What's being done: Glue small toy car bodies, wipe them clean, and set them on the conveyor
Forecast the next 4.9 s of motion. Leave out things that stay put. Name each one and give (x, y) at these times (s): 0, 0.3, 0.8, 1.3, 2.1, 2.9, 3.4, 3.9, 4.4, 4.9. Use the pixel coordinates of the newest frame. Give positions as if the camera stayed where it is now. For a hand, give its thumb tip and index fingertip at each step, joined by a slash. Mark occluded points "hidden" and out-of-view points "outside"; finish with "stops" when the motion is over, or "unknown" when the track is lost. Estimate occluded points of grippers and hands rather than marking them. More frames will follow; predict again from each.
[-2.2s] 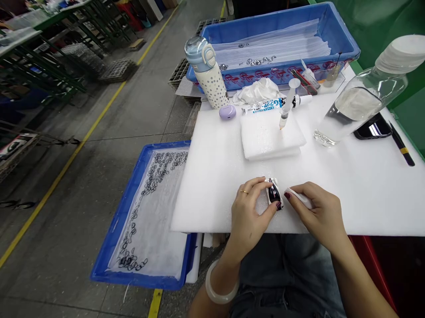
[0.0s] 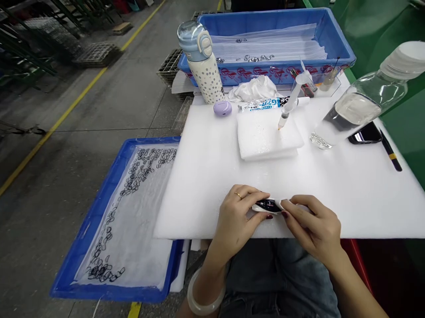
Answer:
black and white toy car body: (268, 206) (270, 207) (271, 207) (315, 199) outside hidden hidden hidden hidden hidden
black and white toy car body: hidden hidden hidden hidden outside (279, 220) (277, 208) stops
white wiping tissue: (297, 208) (276, 221) (321, 171) stops
glue syringe: (291, 102) (291, 102) (291, 102) (291, 102) (291, 102) (310, 130) (355, 198) (344, 198) (344, 200) (340, 199)
left hand: (269, 210)/(271, 195) (265, 208)/(275, 196) (264, 207)/(274, 196) (257, 202)/(254, 183) (267, 209)/(261, 183) (281, 225)/(280, 197) (277, 212)/(278, 198) stops
right hand: (291, 212)/(280, 204) (284, 223)/(274, 221) (280, 212)/(279, 205) (318, 199)/(324, 172) (401, 202)/(415, 180) (285, 137)/(276, 137) outside/(337, 219) outside/(327, 219) outside/(331, 222) (410, 187)/(328, 223)

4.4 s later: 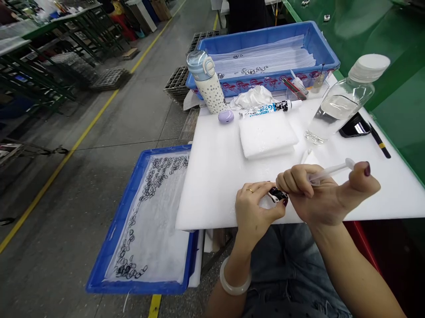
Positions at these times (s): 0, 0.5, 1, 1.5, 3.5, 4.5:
white wiping tissue: (307, 156) (307, 156) (307, 156) (307, 156) (346, 213) (390, 279)
glue syringe: (321, 175) (321, 176) (303, 172) (330, 187) (298, 118) (298, 118)
left hand: (279, 200)/(279, 189) (278, 200)/(279, 188) (277, 201)/(278, 185) (278, 200)/(278, 187) (323, 177)/(320, 179) (322, 207)/(321, 184)
right hand: (366, 154)/(316, 195) (356, 157)/(314, 196) (325, 163)/(300, 184) (394, 179)/(317, 203) (349, 165)/(336, 161) (343, 209)/(331, 222)

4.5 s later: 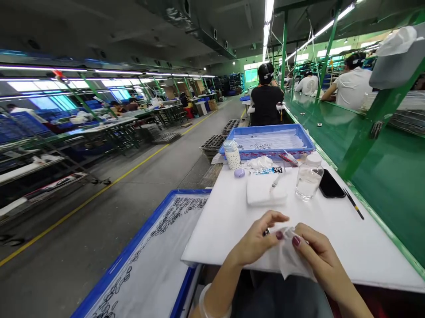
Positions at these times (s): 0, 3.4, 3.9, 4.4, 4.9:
white wiping tissue: (291, 254) (296, 206) (300, 277) (293, 262) (289, 240)
small black window trim ring: hidden (152, 233) (266, 240) (268, 240) (254, 239)
left hand: (285, 236)/(288, 223) (159, 231)/(154, 230) (255, 245)/(270, 246) (266, 244)/(266, 238) (251, 237)/(253, 234)
right hand: (294, 236)/(295, 252) (300, 173)/(306, 191) (267, 238)/(268, 252) (270, 235)/(272, 246) (273, 242)/(280, 251)

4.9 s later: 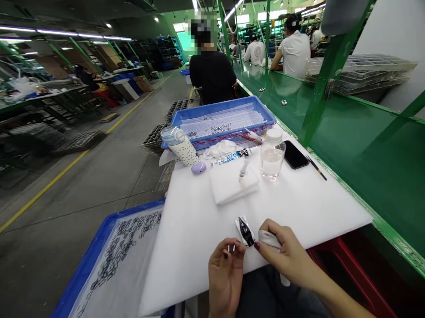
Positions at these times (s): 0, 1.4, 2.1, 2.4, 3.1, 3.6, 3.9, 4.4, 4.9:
white wiping tissue: (274, 247) (261, 225) (259, 225) (259, 225) (264, 225) (263, 226) (263, 224) (264, 227) (279, 195)
small black window trim ring: (232, 248) (244, 230) hidden hidden hidden hidden hidden hidden hidden
left hand: (227, 250)/(230, 241) (245, 238)/(248, 227) (243, 238)/(242, 223) (243, 237)/(242, 223) (244, 238)/(245, 222) (243, 236)/(243, 223) (244, 239)/(245, 223) (245, 239)/(244, 226) (244, 236)/(244, 226)
right hand: (255, 244)/(264, 249) (254, 225)/(249, 226) (253, 226)/(250, 227) (252, 227)/(251, 227) (256, 228)/(255, 228) (255, 229)/(254, 227) (254, 227)/(255, 228) (259, 229)/(254, 224) (267, 219)/(263, 208)

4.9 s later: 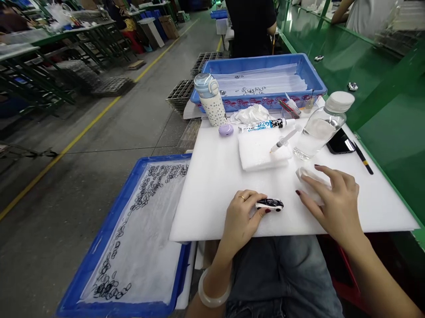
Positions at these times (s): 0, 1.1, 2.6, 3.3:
black and white toy car body: (270, 205) outside outside outside
white wiping tissue: (312, 179) (321, 187) stops
black smartphone: (340, 141) (340, 141) (338, 130) (346, 130)
left hand: (266, 208)/(267, 199) (258, 207)/(263, 201) (251, 136)/(250, 134) (258, 171)/(252, 141)
right hand: (297, 198)/(295, 187) (418, 191)/outside (324, 148)/(344, 133) (335, 153)/(346, 139)

